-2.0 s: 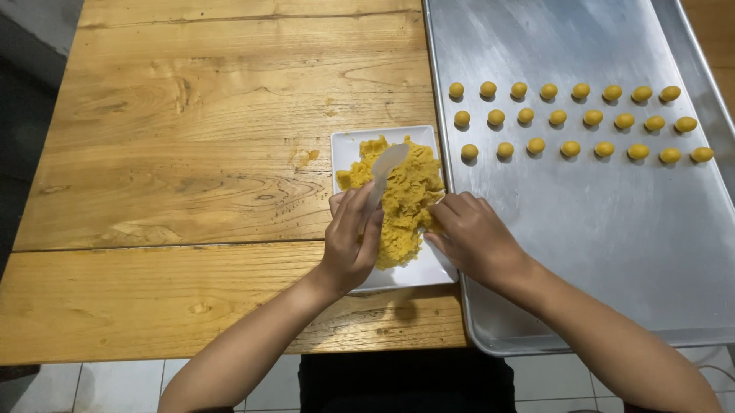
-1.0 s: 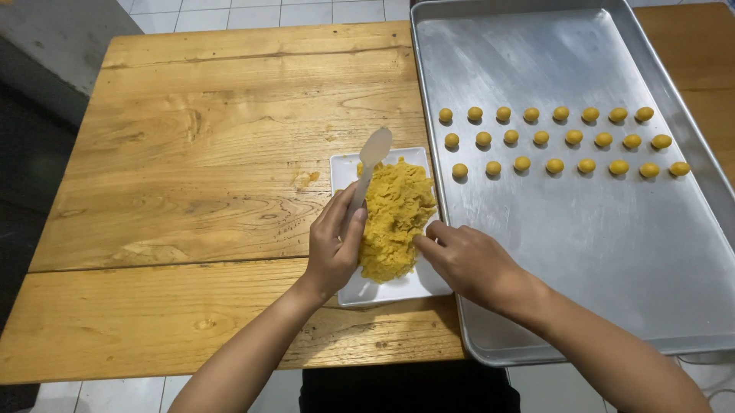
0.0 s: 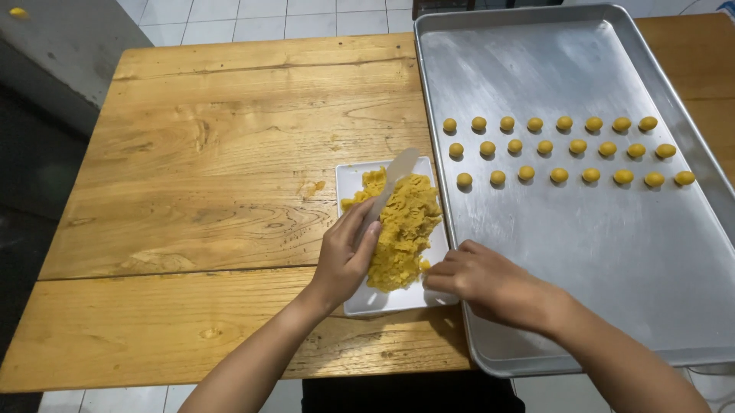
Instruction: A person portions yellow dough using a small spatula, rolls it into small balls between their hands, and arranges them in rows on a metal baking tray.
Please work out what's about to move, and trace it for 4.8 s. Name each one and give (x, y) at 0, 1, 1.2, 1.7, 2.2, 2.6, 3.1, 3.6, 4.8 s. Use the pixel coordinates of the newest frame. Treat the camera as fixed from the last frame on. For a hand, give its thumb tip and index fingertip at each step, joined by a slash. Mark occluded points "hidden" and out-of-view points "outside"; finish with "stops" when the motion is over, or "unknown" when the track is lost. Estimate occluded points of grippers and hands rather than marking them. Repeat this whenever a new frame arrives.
translucent plastic spoon: (389, 186) (379, 182) (381, 183) (380, 183) (378, 180) (375, 180) (375, 182) (378, 182) (380, 186)
left hand: (379, 225)/(384, 198) (373, 217)/(379, 196) (374, 217)/(380, 197) (374, 216)/(381, 197) (372, 216)/(379, 196) stops
right hand: (457, 281)/(438, 290) (421, 265)/(411, 252) (418, 261)/(412, 252) (423, 245)/(409, 232) (437, 231)/(415, 230) (431, 239)/(416, 232) (435, 242)/(420, 239) (426, 255)/(419, 251) (438, 231)/(406, 223)

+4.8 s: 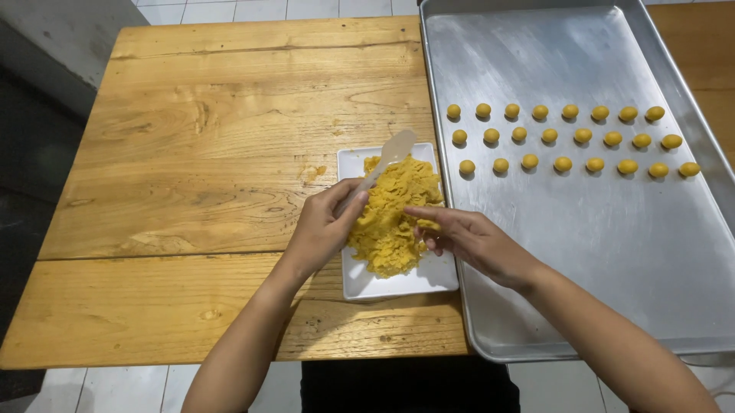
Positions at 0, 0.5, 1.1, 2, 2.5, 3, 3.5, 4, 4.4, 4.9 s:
translucent plastic spoon: (379, 168) (388, 178) (391, 185) (395, 189) (393, 203) (405, 218) (416, 224) (415, 225) (420, 226) (406, 215)
small portion of yellow dough: (428, 225) (432, 231) (425, 226) (432, 221) (438, 205) (435, 207) (447, 211) (447, 209) (454, 210) (432, 203)
left hand: (367, 196)/(378, 185) (373, 207)/(381, 197) (377, 211)/(381, 199) (378, 214)/(385, 202) (375, 220)/(381, 207) (386, 232)/(393, 219) (394, 244)/(402, 224) (399, 240)/(407, 223) (403, 240)/(410, 222) (388, 234)/(394, 216)
right hand: (437, 213)/(405, 205) (428, 239)/(410, 223) (426, 231)/(412, 214) (432, 221)/(423, 226) (443, 215)/(437, 183) (443, 214)/(436, 192) (435, 216)/(422, 207) (427, 223)/(426, 210) (432, 218)/(428, 213) (444, 204)/(437, 186)

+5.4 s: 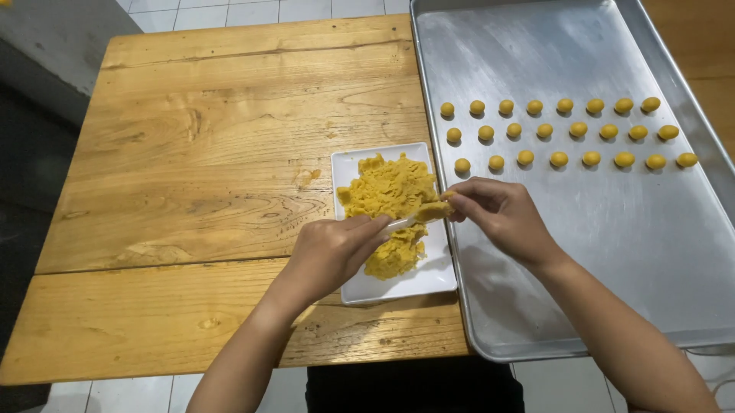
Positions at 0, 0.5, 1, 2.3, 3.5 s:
translucent plastic spoon: (408, 221) (403, 209) (422, 224) (386, 203) (358, 244)
small portion of yellow dough: (433, 211) (427, 196) (444, 206) (433, 210) hidden
left hand: (383, 233)/(393, 216) (387, 232)/(390, 211) (387, 244)/(407, 229) (386, 221)/(373, 177) (393, 150)/(425, 107)
right hand: (451, 200)/(440, 198) (437, 217)/(443, 172) (432, 216)/(447, 202) (434, 214)/(428, 191) (354, 213)/(356, 92)

